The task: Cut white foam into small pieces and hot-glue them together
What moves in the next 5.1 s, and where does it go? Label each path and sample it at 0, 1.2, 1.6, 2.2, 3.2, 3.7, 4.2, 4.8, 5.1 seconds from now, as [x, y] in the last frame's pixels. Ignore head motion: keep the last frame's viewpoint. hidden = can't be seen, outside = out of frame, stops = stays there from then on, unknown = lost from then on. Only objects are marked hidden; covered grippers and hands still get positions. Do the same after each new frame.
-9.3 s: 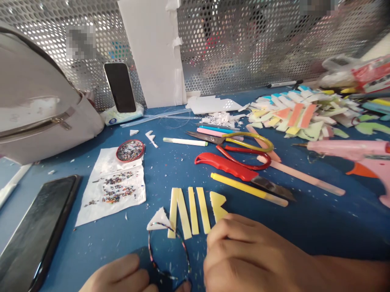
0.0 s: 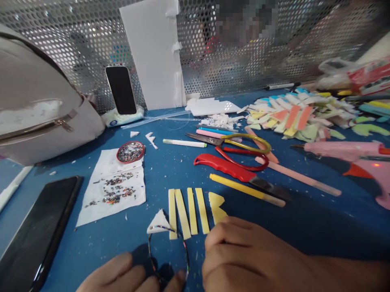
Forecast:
thin beaded bracelet loop: hidden hidden [176, 250] [179, 246] [173, 210] [170, 194] hidden hidden hidden
small white foam triangle: [159, 223] [159, 223] [159, 223] [159, 223] [166, 210] [169, 210] [173, 210] stops

